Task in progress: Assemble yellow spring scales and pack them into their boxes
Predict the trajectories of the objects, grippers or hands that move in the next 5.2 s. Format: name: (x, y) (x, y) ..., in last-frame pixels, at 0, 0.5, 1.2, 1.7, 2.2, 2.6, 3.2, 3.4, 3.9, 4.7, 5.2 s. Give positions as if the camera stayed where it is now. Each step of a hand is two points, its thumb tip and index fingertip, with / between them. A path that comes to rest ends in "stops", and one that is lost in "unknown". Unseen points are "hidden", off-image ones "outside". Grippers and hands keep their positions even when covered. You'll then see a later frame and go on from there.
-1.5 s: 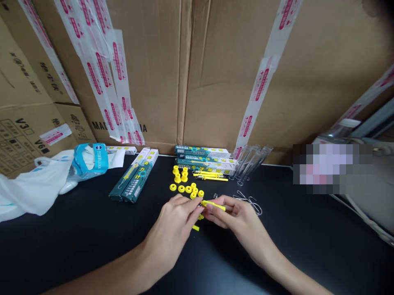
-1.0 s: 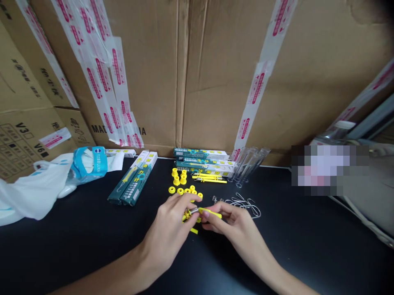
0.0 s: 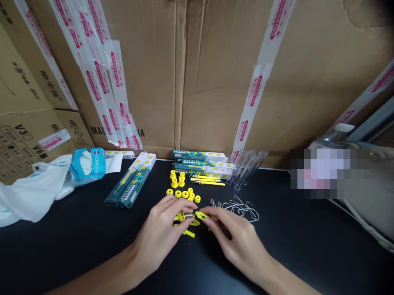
yellow scale rod with spring: (182, 216) (181, 220) (174, 216) (169, 206) (168, 210) (172, 216) (177, 226) (178, 227) (179, 228) (172, 219) (173, 219)
yellow slotted connector: (203, 217) (207, 215) (200, 209) (189, 204) (188, 203) (193, 211) (197, 222) (196, 220) (197, 223) (195, 211) (196, 211)
small metal spring: hidden hidden (218, 209) (218, 209) (214, 206) (209, 211) hidden hidden hidden hidden hidden
clear plastic tube: (239, 168) (239, 168) (239, 168) (239, 168) (239, 168) (239, 168) (239, 168) (239, 168) (239, 168) (231, 194) (230, 192)
left hand: (188, 217)/(196, 209) (195, 218)/(200, 214) (191, 207)/(192, 218) (191, 203)/(190, 206) (195, 205)/(192, 206) (198, 211)/(196, 213) (199, 221)/(205, 223) (198, 220)/(203, 223) (201, 224)/(204, 225) (196, 213)/(197, 213) (196, 213)/(197, 213)
right hand: (207, 220)/(200, 215) (211, 207)/(207, 206) (218, 202)/(215, 200) (218, 214)/(221, 209) (216, 209)/(215, 208) (210, 214)/(207, 210) (205, 230)/(203, 211) (228, 199)/(231, 184) (251, 173)/(262, 156) (248, 184)/(254, 168) (247, 184)/(252, 171)

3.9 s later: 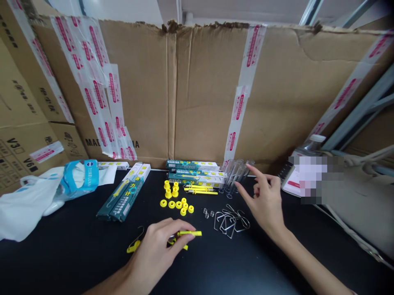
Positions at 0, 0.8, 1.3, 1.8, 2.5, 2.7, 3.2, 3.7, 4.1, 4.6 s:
yellow scale rod with spring: (172, 240) (165, 231) (165, 231) (166, 233) (166, 234) (167, 228) (173, 224) (175, 234) (171, 230) (180, 239)
yellow slotted connector: (190, 234) (188, 222) (188, 221) (189, 223) (188, 217) (189, 214) (193, 213) (197, 220) (194, 219) (200, 224)
clear plastic tube: (231, 176) (222, 204) (221, 201) (214, 207) (204, 211) (206, 207) (208, 207) (204, 214) (203, 214) (197, 228)
left hand: (193, 234)/(196, 235) (188, 223)/(190, 224) (188, 223)/(190, 223) (191, 227)/(186, 227) (181, 234)/(184, 216) (180, 225)/(185, 209) (184, 224)/(187, 204) (188, 236)/(186, 212) (176, 217)/(176, 207) (176, 220)/(175, 210)
right hand: (240, 182)/(249, 165) (236, 193)/(241, 177) (235, 193)/(239, 180) (228, 197)/(233, 182) (218, 205)/(225, 193) (221, 203)/(227, 191) (223, 203)/(229, 191) (215, 206)/(220, 193) (212, 208)/(219, 195) (198, 227)/(195, 222)

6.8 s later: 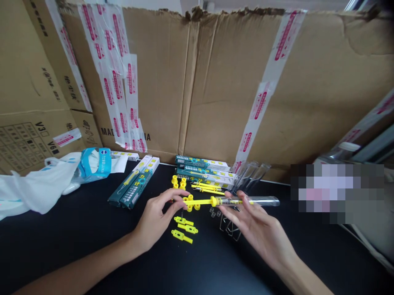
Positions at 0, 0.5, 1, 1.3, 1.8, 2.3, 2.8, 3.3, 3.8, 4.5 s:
yellow scale rod with spring: (202, 202) (210, 219) (210, 220) (206, 219) (184, 208) (176, 209) (178, 213) (175, 216) (175, 236) (179, 235)
yellow slotted connector: (242, 202) (251, 208) (252, 207) (250, 211) (225, 204) (214, 212) (213, 217) (213, 221) (211, 245) (211, 238)
clear plastic tube: (247, 202) (228, 214) (228, 214) (227, 215) (218, 205) (209, 211) (205, 216) (203, 219) (188, 239) (194, 237)
left hand: (184, 200)/(188, 195) (191, 222)/(194, 219) (195, 225)/(199, 220) (200, 230)/(200, 217) (188, 212)/(189, 205) (183, 213)/(180, 208) (178, 216)/(182, 215) (180, 210)/(176, 215) (178, 203)/(184, 226) (195, 233)/(192, 236)
right hand: (246, 199)/(240, 196) (221, 216)/(215, 209) (217, 218)/(213, 210) (214, 223)/(214, 212) (231, 205)/(234, 187) (227, 219)/(216, 204) (226, 223)/(213, 213) (223, 225)/(212, 216) (208, 254)/(197, 235) (203, 246)/(195, 231)

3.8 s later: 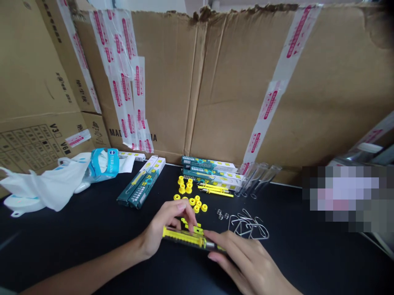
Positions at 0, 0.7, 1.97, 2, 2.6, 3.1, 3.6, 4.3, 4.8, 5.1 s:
yellow scale rod with spring: (183, 237) (187, 236) (208, 209) (208, 209) (205, 208) (202, 207) (198, 203) (190, 205) (189, 205) (185, 207)
yellow slotted connector: (221, 248) (220, 241) (247, 202) (247, 203) (244, 204) (240, 205) (236, 206) (228, 212) (224, 216) (221, 219)
clear plastic tube: (197, 241) (202, 239) (223, 206) (224, 207) (220, 207) (218, 206) (212, 205) (205, 208) (203, 210) (200, 212)
yellow slotted connector: (193, 223) (193, 223) (193, 223) (193, 223) (182, 224) stops
left hand: (186, 204)/(193, 227) (203, 235)/(200, 238) (190, 216)/(190, 205) (190, 216)/(189, 209) (180, 209)/(183, 224) (186, 210)/(183, 221) (178, 199)/(180, 211) (174, 193)/(172, 213) (176, 193)/(179, 205) (176, 192)/(181, 206)
right hand: (217, 257)/(205, 237) (212, 249)/(203, 233) (243, 204)/(244, 193) (243, 205)/(244, 193) (252, 200)/(236, 191) (249, 197)/(238, 190) (245, 201)/(232, 195) (231, 211)/(223, 202) (225, 217)/(226, 206) (221, 220)/(224, 216)

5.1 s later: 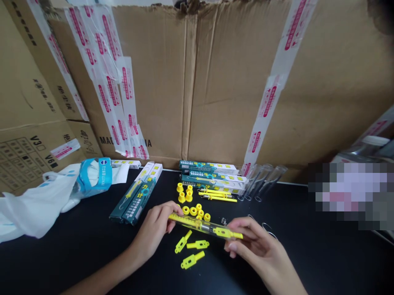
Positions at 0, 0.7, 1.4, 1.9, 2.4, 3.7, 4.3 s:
yellow scale rod with spring: (186, 221) (175, 213) (170, 212) (174, 212) (178, 215) (179, 221) (177, 221)
yellow slotted connector: (227, 234) (213, 212) (207, 209) (209, 211) (212, 216) (211, 225) (210, 225)
clear plastic tube: (203, 226) (192, 213) (187, 210) (189, 211) (192, 216) (194, 223) (193, 223)
yellow flanged end cap: (189, 197) (189, 197) (189, 199) (231, 208) (233, 216) (224, 225) (222, 226)
left hand: (175, 204)/(181, 219) (173, 199)/(170, 215) (169, 195)/(166, 211) (176, 204)/(168, 219) (179, 207)/(170, 221) (180, 211)/(171, 226) (180, 210)/(171, 229)
right hand: (228, 238)/(230, 230) (223, 239)/(220, 215) (192, 200)/(190, 198) (233, 209)/(230, 202) (232, 221)/(234, 204) (226, 226)/(227, 219) (227, 234)/(228, 229)

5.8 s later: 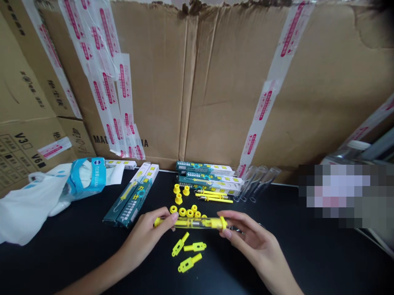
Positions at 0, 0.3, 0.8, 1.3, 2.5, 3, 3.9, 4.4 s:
yellow scale rod with spring: (176, 222) (174, 215) (175, 216) (174, 217) (180, 221) (187, 218) (185, 226) (176, 236)
yellow slotted connector: (209, 223) (204, 212) (204, 214) (205, 215) (213, 226) (221, 220) (221, 222) (210, 231)
clear plastic tube: (191, 222) (188, 214) (189, 215) (189, 216) (195, 223) (202, 219) (200, 224) (192, 234)
yellow flanged end cap: (219, 223) (215, 211) (215, 213) (215, 214) (224, 229) (229, 222) (228, 222) (220, 230)
yellow round nut: (204, 217) (204, 217) (209, 225) (229, 215) (223, 220) (231, 214) (233, 216) (227, 224)
left hand: (178, 213)/(172, 232) (174, 204)/(170, 225) (174, 206)/(169, 226) (175, 206)/(170, 225) (180, 219)/(171, 216) (172, 208)/(182, 207) (188, 251)/(182, 206) (189, 250)/(184, 227)
right hand: (225, 230)/(220, 215) (227, 226)/(224, 209) (213, 229)/(210, 227) (232, 219)/(227, 211) (227, 221)/(220, 215) (233, 216)/(227, 209) (235, 218)/(230, 210) (229, 227)/(224, 219)

